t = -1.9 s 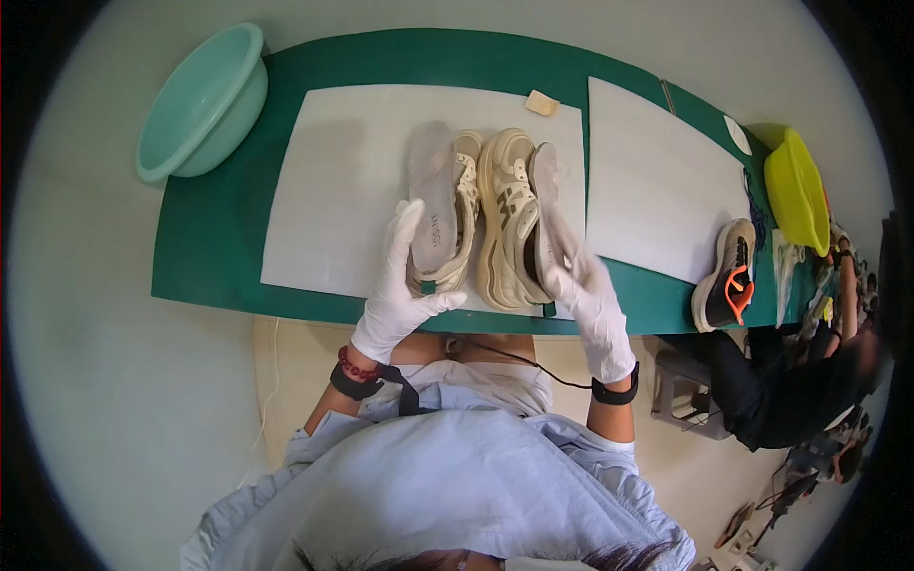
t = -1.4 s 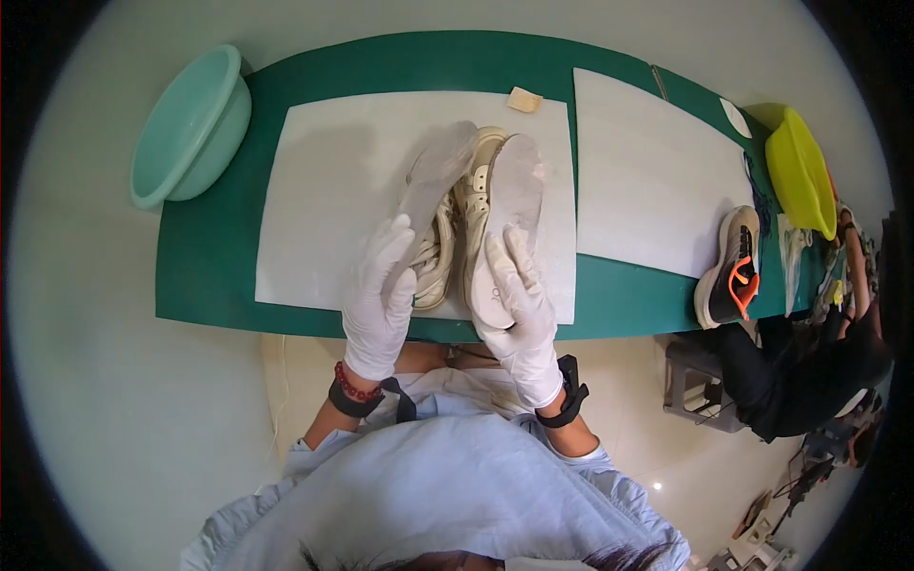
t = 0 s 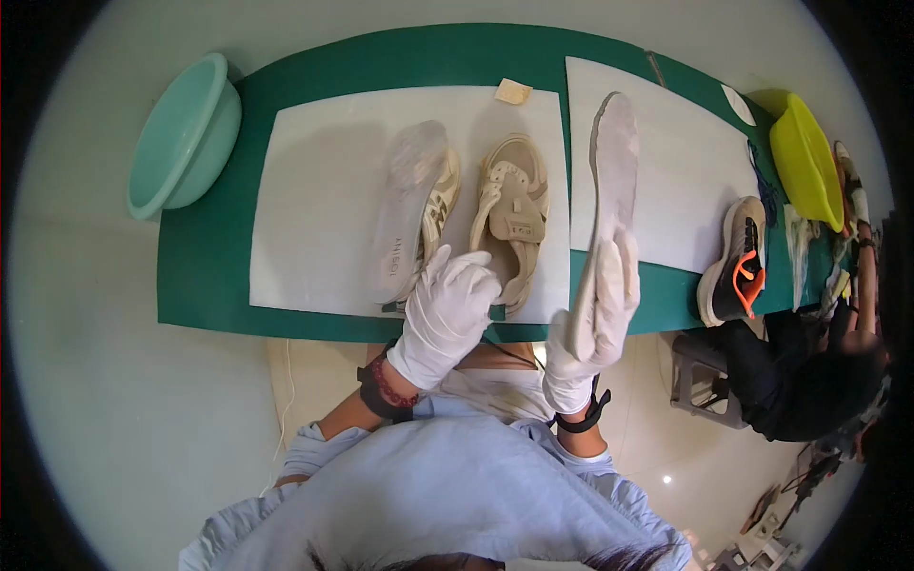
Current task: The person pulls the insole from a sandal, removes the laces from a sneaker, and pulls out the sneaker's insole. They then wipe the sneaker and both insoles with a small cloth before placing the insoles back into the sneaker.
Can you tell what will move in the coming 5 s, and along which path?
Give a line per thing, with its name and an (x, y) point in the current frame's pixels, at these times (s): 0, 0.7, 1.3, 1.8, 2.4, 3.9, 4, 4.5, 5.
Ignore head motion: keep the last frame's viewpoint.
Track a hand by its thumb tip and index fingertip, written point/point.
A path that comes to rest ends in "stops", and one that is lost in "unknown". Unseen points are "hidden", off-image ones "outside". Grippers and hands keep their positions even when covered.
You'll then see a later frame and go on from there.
beige sneaker: (510, 221) (526, 195) (537, 237) (521, 227) (498, 227) (524, 217) (526, 214) (484, 176) (484, 176)
grey insole: (611, 214) (474, 233) (536, 193) (492, 215) (405, 214) (462, 242) (473, 240) (514, 208) (513, 229)
left hand: (481, 309)/(490, 290) (473, 239)/(477, 207) (514, 250)/(533, 217) (482, 261)/(498, 235) (396, 265)/(390, 192) (445, 289)/(413, 205) (457, 284)/(420, 203) (502, 273)/(481, 216) (329, 226)/(335, 193)
right hand: (584, 291)/(605, 243) (512, 330)/(505, 264) (525, 237)/(555, 213) (546, 247)/(557, 228) (528, 244)/(517, 209) (533, 256)/(534, 227) (509, 259)/(508, 236) (477, 342)/(523, 244) (517, 265)/(525, 222)

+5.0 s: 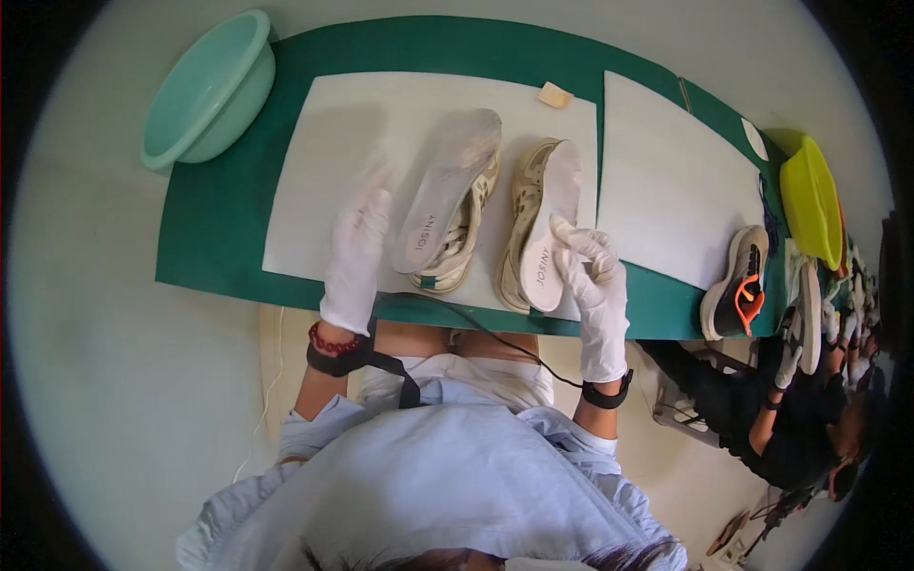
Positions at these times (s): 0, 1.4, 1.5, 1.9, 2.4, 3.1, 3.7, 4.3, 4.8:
beige sneaker: (466, 221) (483, 209) (484, 211) (495, 207) (472, 195) (424, 213) (402, 212) (410, 194) (410, 190)
beige sneaker: (524, 221) (526, 244) (529, 248) (542, 237) (522, 214) (523, 215) (511, 217) (517, 212) (517, 212)
grey insole: (446, 190) (473, 168) (467, 171) (474, 177) (451, 171) (405, 157) (380, 157) (368, 165) (370, 159)
grey insole: (551, 224) (546, 193) (548, 195) (561, 207) (550, 200) (546, 181) (545, 188) (549, 195) (549, 195)
left hand: (381, 193)/(385, 163) (496, 226)/(482, 175) (484, 226)/(474, 173) (473, 271)/(479, 216) (458, 268)/(451, 225) (417, 273)/(403, 248) (388, 258)/(359, 212) (386, 209)/(374, 198) (376, 208)/(368, 196)
right hand: (552, 258)/(562, 219) (516, 225)/(545, 171) (536, 223)/(550, 177) (533, 322)/(570, 245) (510, 290)/(539, 243) (519, 281)/(537, 261) (515, 269)/(537, 229) (392, 270)/(400, 224) (389, 243)/(392, 217)

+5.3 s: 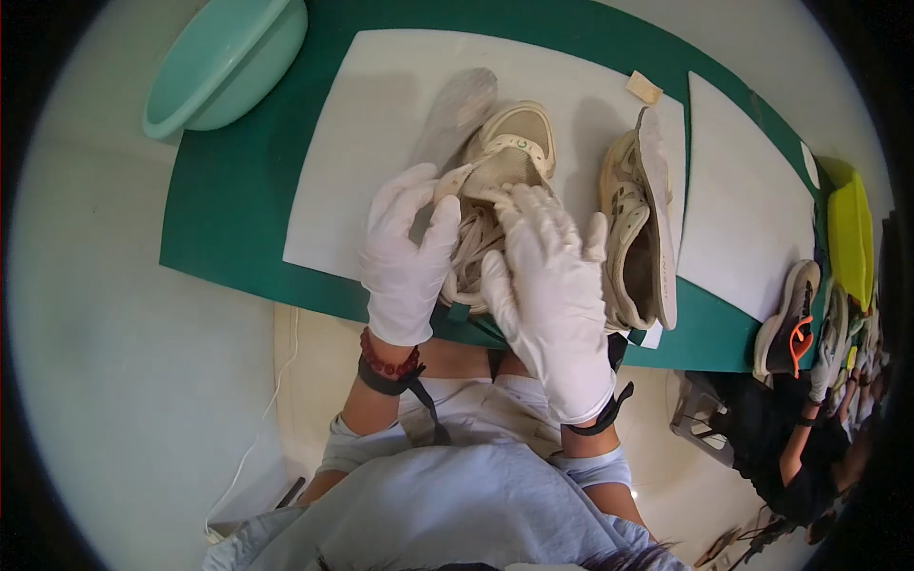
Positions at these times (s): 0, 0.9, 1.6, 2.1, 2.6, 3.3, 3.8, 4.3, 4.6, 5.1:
beige sneaker: (488, 197) (489, 215) (500, 200) (496, 204) (496, 200) (528, 221) stops
beige sneaker: (627, 228) (627, 228) (627, 228) (627, 228) (627, 228) (627, 228) (627, 228) (627, 228) (627, 228) (629, 200)
grey insole: (446, 136) (449, 141) (458, 133) (457, 129) (457, 128) (512, 194) (513, 175) (503, 184) stops
left hand: (451, 205)/(441, 187) (448, 207)/(441, 188) (448, 206)/(440, 192) (452, 205)/(443, 188) (453, 204)/(444, 187) (482, 311)/(514, 293) (495, 291)/(509, 246) (616, 384)/(654, 342) (632, 358)/(661, 293) (628, 321)/(649, 300)
right hand: (493, 256)/(508, 213) (531, 227)/(548, 191) (448, 307)/(456, 255) (467, 331)/(472, 268) (468, 322)/(484, 255) (525, 381)/(534, 328) (634, 311)/(674, 251) (618, 319)/(649, 268) (622, 341)/(654, 269) (713, 158)/(699, 145)

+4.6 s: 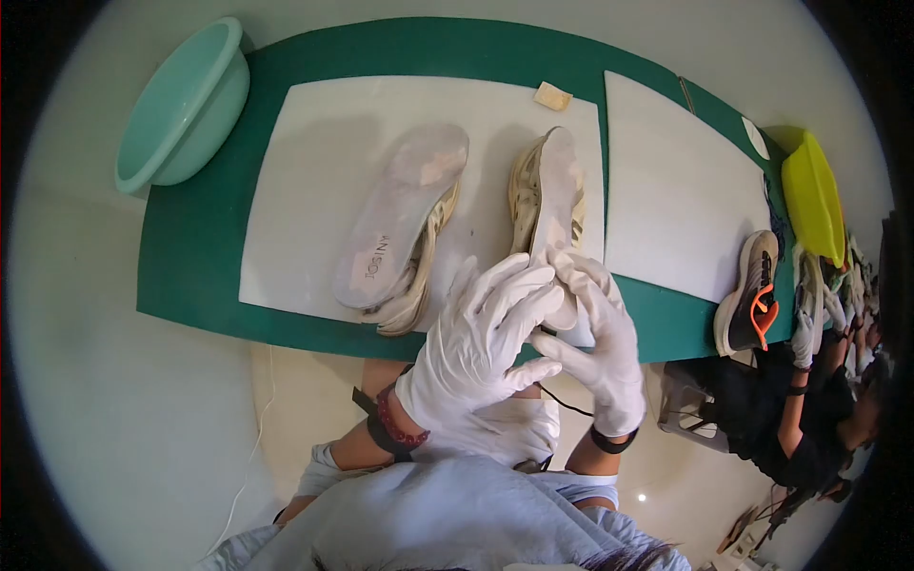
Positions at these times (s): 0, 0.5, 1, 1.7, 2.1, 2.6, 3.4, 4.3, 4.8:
beige sneaker: (526, 214) (522, 205) (467, 191) (454, 213) (490, 221) (462, 218) (461, 221) (491, 209) (484, 212)
grey insole: (556, 221) (564, 221) (513, 210) (495, 225) (490, 226) (499, 226) (501, 226) (525, 227) (530, 220)
small beige and orange cloth: (553, 97) (553, 97) (557, 95) (562, 103) (538, 140) (540, 144) (616, 145) (706, 241) (698, 243)
left hand: (545, 354)/(553, 285) (544, 321)/(559, 297) (497, 311)/(514, 283) (481, 314)/(471, 293) (475, 317)/(469, 299) (483, 320)/(492, 302) (485, 320)/(495, 299) (505, 321)/(529, 292) (517, 347)/(537, 304)
right hand: (531, 339)/(553, 265) (611, 147)/(598, 139) (564, 114)/(564, 106) (566, 113)/(568, 107) (548, 168)/(548, 148) (545, 171)/(542, 152) (624, 154)/(627, 150) (655, 253)/(669, 239) (566, 271)/(563, 237)

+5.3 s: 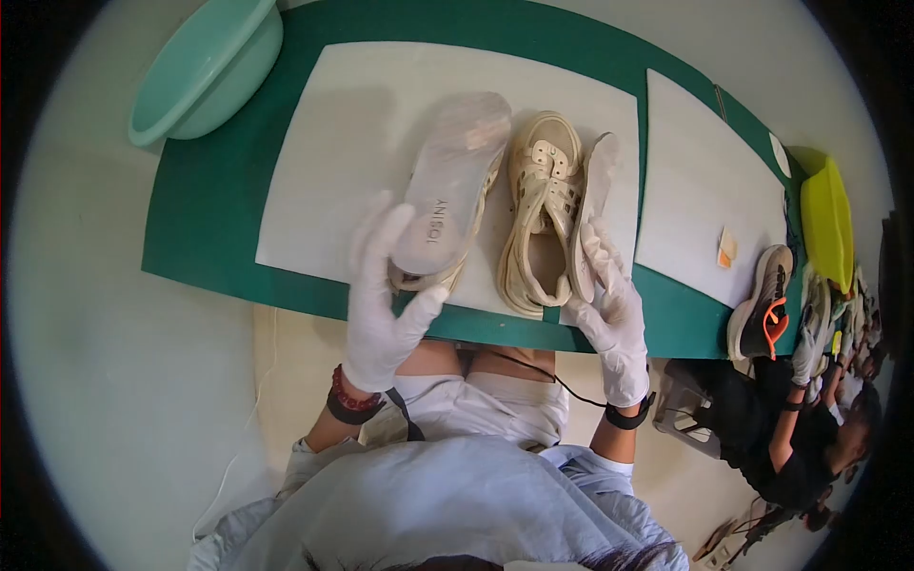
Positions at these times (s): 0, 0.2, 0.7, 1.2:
grey insole: (593, 214) (596, 211) (563, 209) (620, 205)
left hand: (434, 277)/(405, 213) (435, 272)/(412, 216) (400, 276)/(399, 235) (401, 280)/(381, 225)
right hand: (571, 299)/(582, 231) (586, 278)/(593, 236) (550, 322)/(563, 245) (646, 267)/(631, 238)

